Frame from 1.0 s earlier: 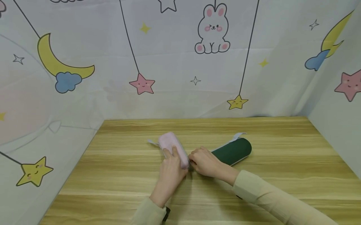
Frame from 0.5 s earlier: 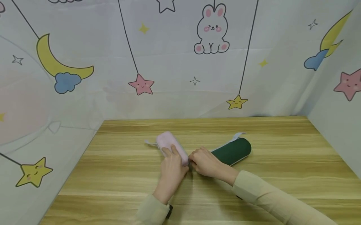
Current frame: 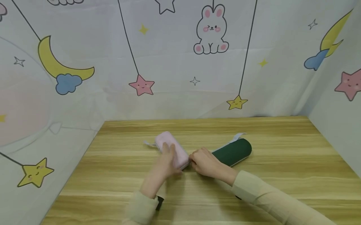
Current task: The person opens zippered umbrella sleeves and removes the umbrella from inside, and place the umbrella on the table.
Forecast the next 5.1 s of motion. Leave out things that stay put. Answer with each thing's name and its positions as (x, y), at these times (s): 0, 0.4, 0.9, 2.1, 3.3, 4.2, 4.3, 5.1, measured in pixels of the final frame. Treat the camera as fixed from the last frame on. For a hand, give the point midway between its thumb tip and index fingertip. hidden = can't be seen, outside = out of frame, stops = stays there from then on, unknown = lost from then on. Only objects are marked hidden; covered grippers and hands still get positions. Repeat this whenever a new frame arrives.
pink zippered umbrella case: (172, 150) (173, 151) (172, 152) (170, 154) (170, 155) (169, 155) stops
left hand: (173, 156) (170, 148) (171, 148) (168, 151) (166, 153) (164, 157) (164, 157) (166, 160)

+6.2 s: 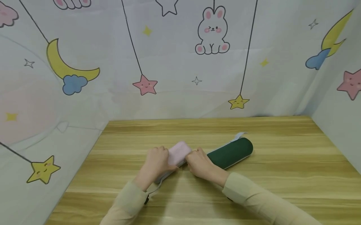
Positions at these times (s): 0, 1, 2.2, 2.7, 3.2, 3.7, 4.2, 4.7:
left hand: (168, 162) (164, 166) (163, 167) (163, 165) (161, 161) (162, 155) (163, 150) (166, 148)
right hand: (187, 162) (186, 164) (176, 167) (176, 170) (180, 161) (176, 152) (176, 154) (177, 160)

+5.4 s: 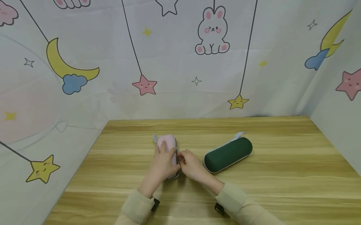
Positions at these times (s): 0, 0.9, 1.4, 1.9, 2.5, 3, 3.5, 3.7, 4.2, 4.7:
pink zippered umbrella case: (168, 156) (167, 156) (161, 156) (157, 157) (155, 157) stops
folded pink umbrella: hidden hidden (167, 157) (167, 157) (167, 157) (166, 157) (165, 154) (167, 153) (176, 151) (181, 153)
left hand: (175, 156) (168, 152) (156, 147) (145, 143) (141, 145) (142, 144) (144, 148) (143, 148) stops
right hand: (176, 159) (170, 154) (167, 151) (163, 150) (161, 147) (161, 146) (161, 143) (162, 140) (172, 139) (177, 141)

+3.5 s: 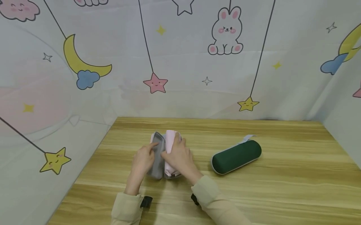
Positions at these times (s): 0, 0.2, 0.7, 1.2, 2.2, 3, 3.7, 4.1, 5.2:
folded pink umbrella: (173, 153) (175, 151) (185, 151) (190, 153) (191, 158) stops
left hand: (153, 146) (152, 146) (150, 146) (149, 146) (151, 147) (158, 144) (189, 149) (204, 154) (228, 156)
right hand: (169, 141) (171, 139) (181, 138) (186, 140) (185, 145) (188, 145) (204, 150) (217, 154) (246, 143)

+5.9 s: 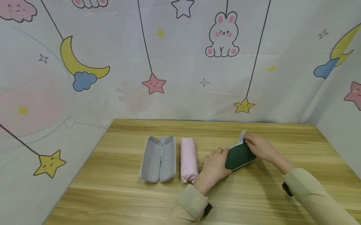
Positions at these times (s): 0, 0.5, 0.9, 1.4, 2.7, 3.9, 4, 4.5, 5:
right hand: (239, 140) (235, 140) (238, 140) (240, 139) (247, 141) (254, 147) (254, 148) stops

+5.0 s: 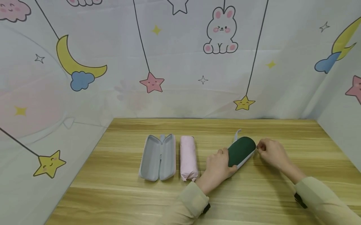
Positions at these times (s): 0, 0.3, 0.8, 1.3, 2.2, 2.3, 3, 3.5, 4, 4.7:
left hand: (226, 159) (227, 159) (228, 158) (228, 160) (228, 160) (228, 161) (228, 161) (228, 159) (230, 155) (230, 147)
right hand: (254, 148) (254, 149) (252, 152) (249, 156) (245, 163) (244, 164) (242, 169) (241, 173) (242, 178) (244, 182)

